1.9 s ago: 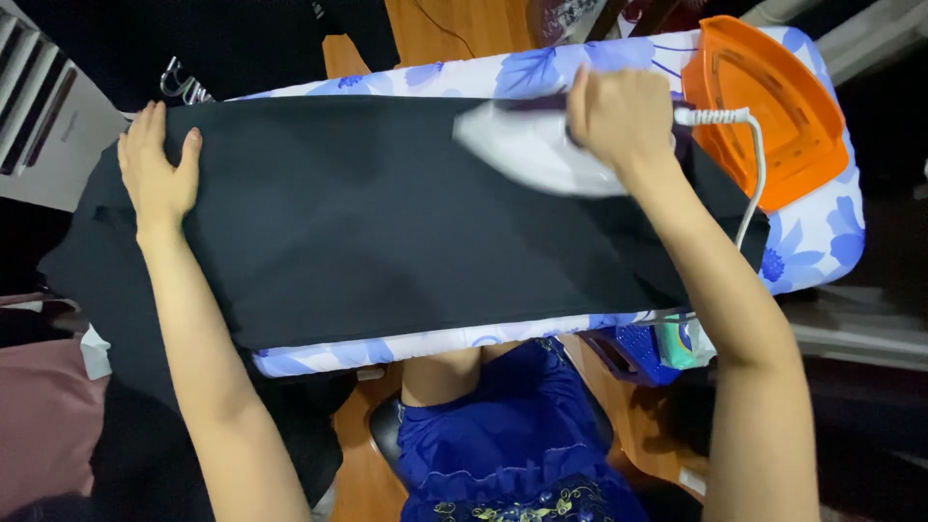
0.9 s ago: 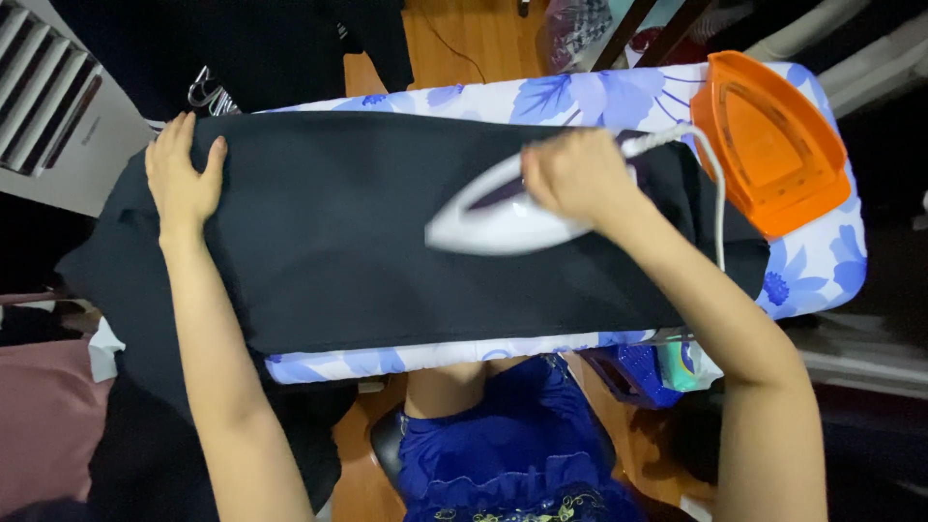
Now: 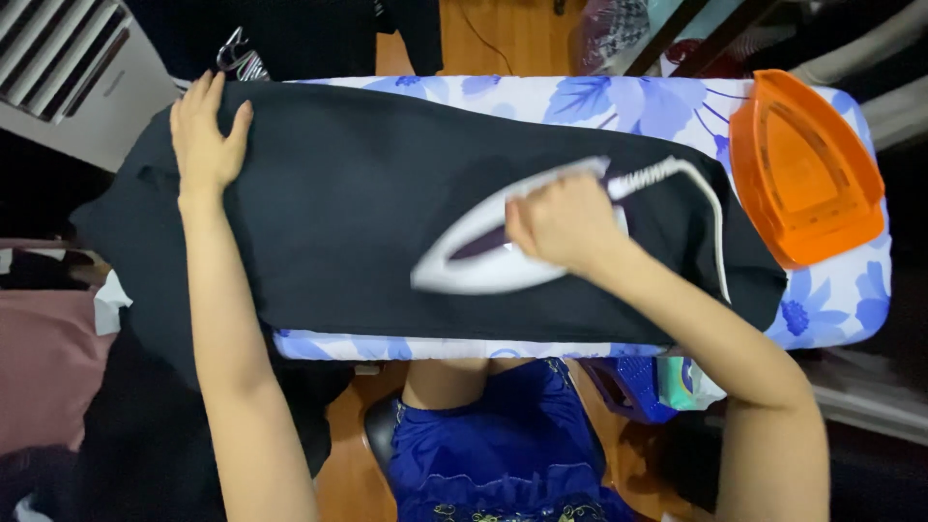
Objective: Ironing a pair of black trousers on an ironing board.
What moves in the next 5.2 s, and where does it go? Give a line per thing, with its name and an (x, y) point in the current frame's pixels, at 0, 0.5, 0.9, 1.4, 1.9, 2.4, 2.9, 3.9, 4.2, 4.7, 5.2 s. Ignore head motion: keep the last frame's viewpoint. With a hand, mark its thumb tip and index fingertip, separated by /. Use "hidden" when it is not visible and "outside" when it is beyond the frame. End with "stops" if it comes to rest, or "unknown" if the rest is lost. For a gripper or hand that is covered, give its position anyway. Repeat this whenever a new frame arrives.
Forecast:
white and purple steam iron: (519, 235) (502, 138) (484, 234) (447, 159) (417, 200) (405, 234) (365, 227) (506, 259) (642, 261) (664, 163) (568, 165)
black trousers: (384, 215) (394, 214) (374, 214) (385, 230) (371, 280) (323, 227) (302, 216) (351, 228) (369, 228) (396, 218) (396, 220)
left hand: (248, 108)/(219, 73) (252, 114)/(225, 77) (256, 114)/(226, 74) (257, 113)/(227, 73) (254, 113)/(225, 74) (219, 109)/(200, 74) (153, 130)/(141, 143) (194, 203)/(150, 170) (190, 195)/(145, 161) (187, 192)/(143, 157) (183, 191)/(139, 159)
right hand: (514, 199)/(542, 217) (505, 65)/(530, 101) (470, 213)/(501, 219) (437, 92)/(465, 125) (389, 157)/(420, 174) (371, 225)/(407, 219) (327, 208)/(362, 210) (498, 270)/(524, 263) (662, 251)/(673, 255) (695, 99)/(703, 144) (589, 109)/(603, 132)

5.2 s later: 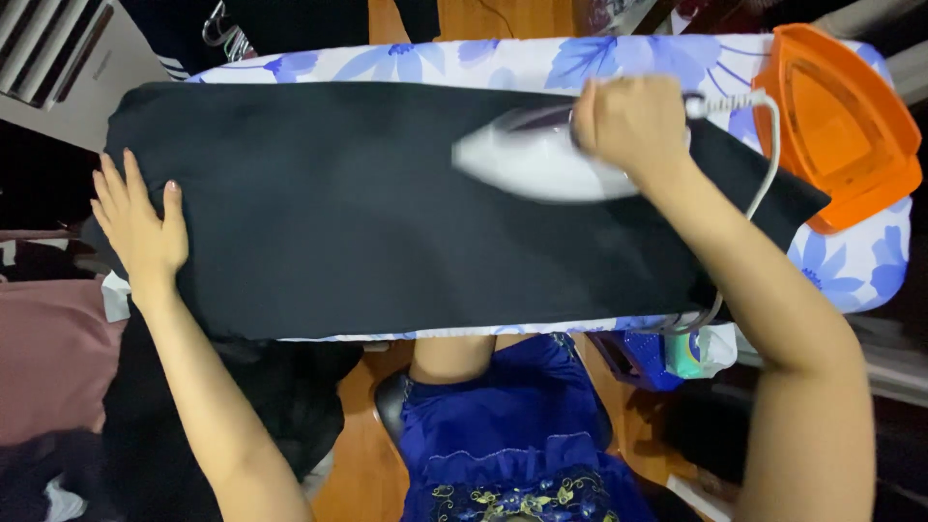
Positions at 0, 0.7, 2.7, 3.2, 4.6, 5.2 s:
white and purple steam iron: (568, 148) (597, 282) outside (860, 128) (895, 126) (895, 126)
black trousers: (392, 210) (396, 218) (540, 244) (545, 243) (475, 321) (450, 196)
left hand: (174, 186)/(127, 155) (171, 188)/(123, 156) (403, 238)/(398, 203) (383, 246)/(384, 211) (165, 130)/(173, 104) (302, 28)/outside
right hand: (589, 88)/(604, 112) (600, 290)/(612, 286) outside outside unknown

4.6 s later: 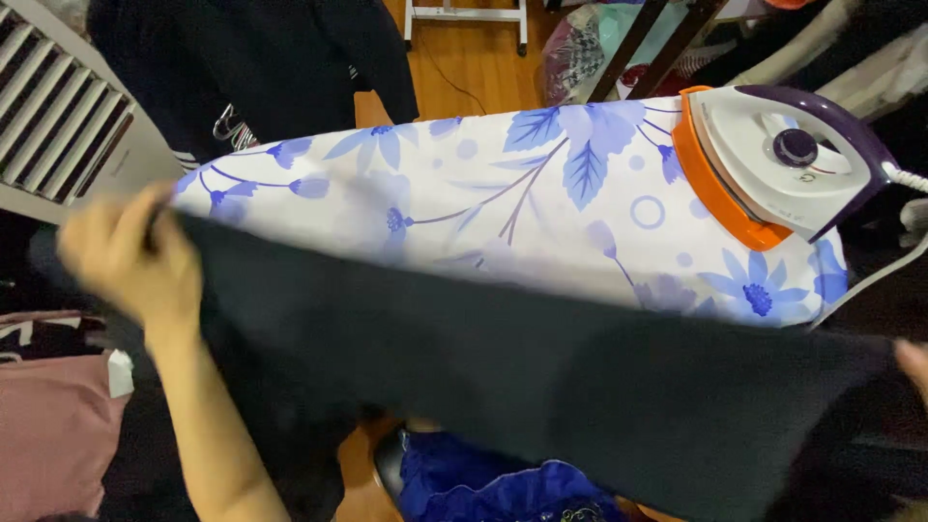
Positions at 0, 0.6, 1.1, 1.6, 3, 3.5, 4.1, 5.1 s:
white and purple steam iron: (786, 157) (786, 157) (782, 162) (685, 167) (419, 189) (392, 228) (352, 222) (431, 288)
black trousers: (435, 362) (419, 252) (403, 255) (398, 258) (386, 277) (401, 295) (391, 288) (361, 262)
left hand: (158, 217)/(165, 194) (283, 116)/(275, 93) (279, 152)/(245, 124) (277, 155)/(247, 126) (249, 159)/(208, 130) (253, 155)/(198, 122) (212, 177)/(178, 179) (182, 172)/(163, 172)

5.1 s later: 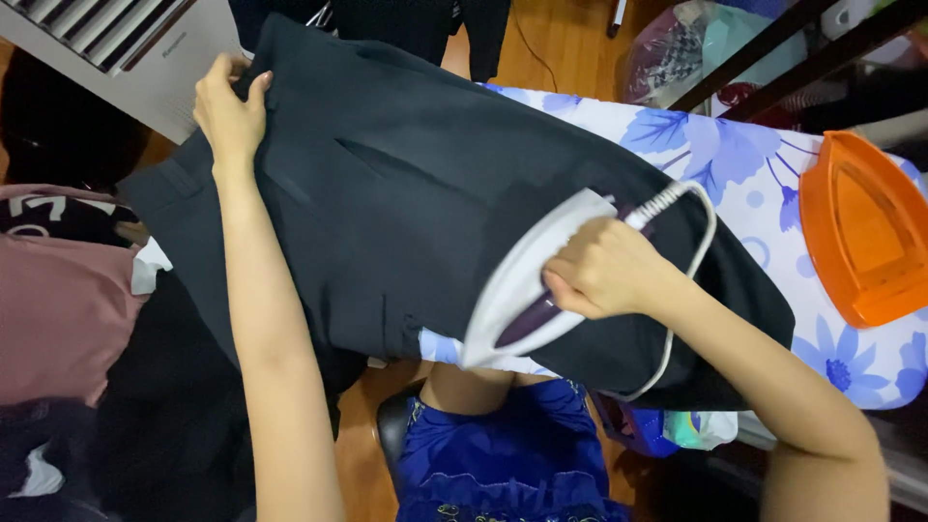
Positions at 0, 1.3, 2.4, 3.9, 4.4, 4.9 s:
white and purple steam iron: (548, 278) (588, 115) (531, 242) (543, 244) (774, 231) outside
black trousers: (420, 218) (444, 215) (416, 212) (422, 212) (425, 212) (414, 208)
left hand: (267, 73)/(249, 67) (261, 68)/(245, 75) (265, 70)/(252, 79) (263, 67)/(250, 76) (258, 62)/(244, 72) (250, 46)/(236, 35)
right hand: (549, 275)/(570, 277) (606, 38)/(620, 75) (530, 208)/(551, 223) (532, 221)/(562, 231) (888, 193)/(871, 241) outside

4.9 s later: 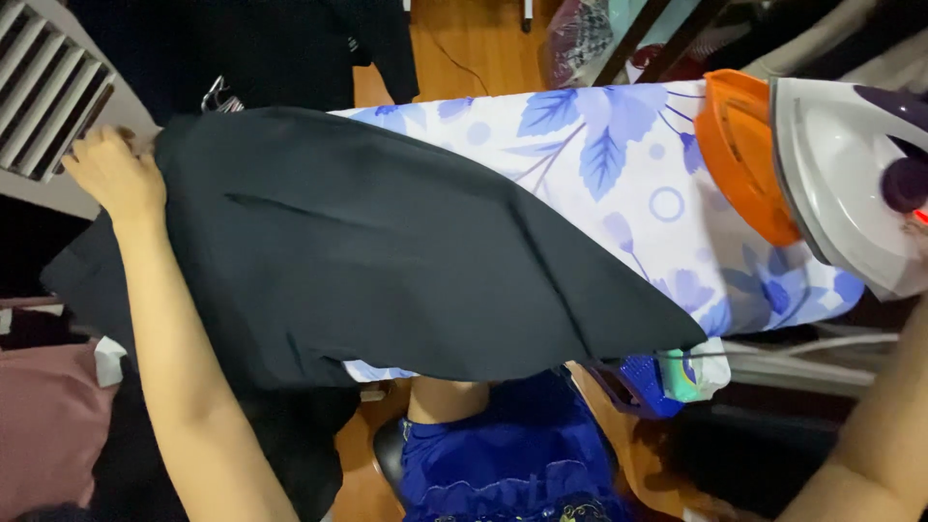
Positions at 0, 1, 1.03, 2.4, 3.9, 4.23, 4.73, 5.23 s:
white and purple steam iron: (863, 177) (810, 133) (810, 133) (810, 133) (810, 133) (810, 133) (790, 141) (765, 169)
black trousers: (355, 246) (344, 248) (344, 249) (343, 262) (400, 255) (398, 259) (378, 268) (375, 263)
left hand: (147, 139)/(130, 133) (210, 129)/(200, 122) (209, 129)/(199, 123) (308, 138)/(301, 124) (308, 94)/(284, 95) (309, 104)/(293, 106) (309, 137)/(305, 109) (305, 133)/(303, 106)
right hand: outside/(909, 113) (769, 153)/(791, 152) (739, 190)/(754, 193) (583, 347)/(621, 329) (769, 254)/(816, 274) (788, 253)/(797, 274) (862, 74)/(859, 106) (892, 172)/(874, 156)

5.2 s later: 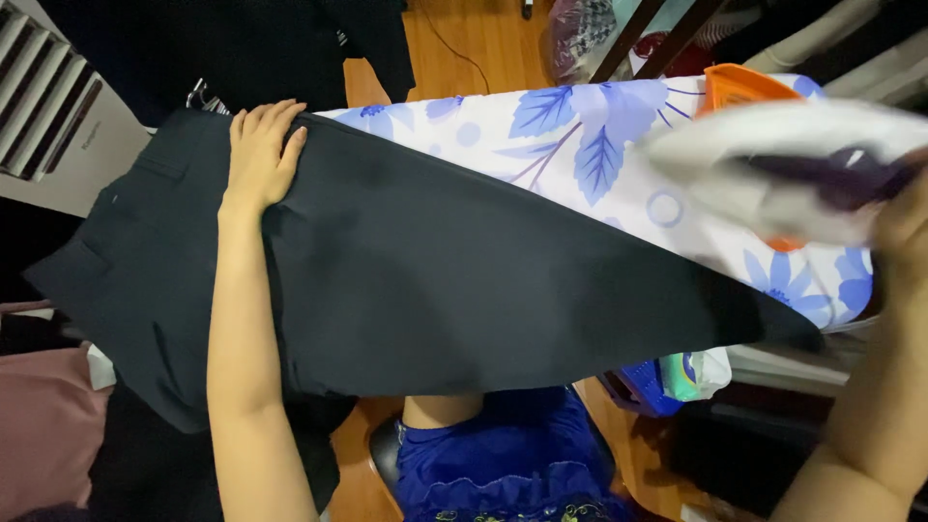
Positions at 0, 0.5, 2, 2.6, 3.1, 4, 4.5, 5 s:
white and purple steam iron: (783, 171) (548, 279) (444, 145) (494, 159) (503, 225) (584, 214) (740, 98) (873, 160)
black trousers: (377, 264) (370, 266) (381, 266) (374, 265) (366, 268) (369, 263) (394, 280) (399, 286)
left hand: (304, 132)/(302, 104) (302, 136)/(298, 106) (278, 132)/(273, 106) (278, 132)/(275, 109) (278, 135)/(276, 111) (269, 136)/(259, 106) (439, 213)/(430, 156) (438, 207)/(435, 150)
right hand: (919, 171)/(900, 154) (565, 249)/(578, 259) (436, 72)/(460, 94) (497, 107)/(525, 129) (495, 185)/(529, 188) (595, 187)/(615, 194) (876, 26)/(874, 80) outside

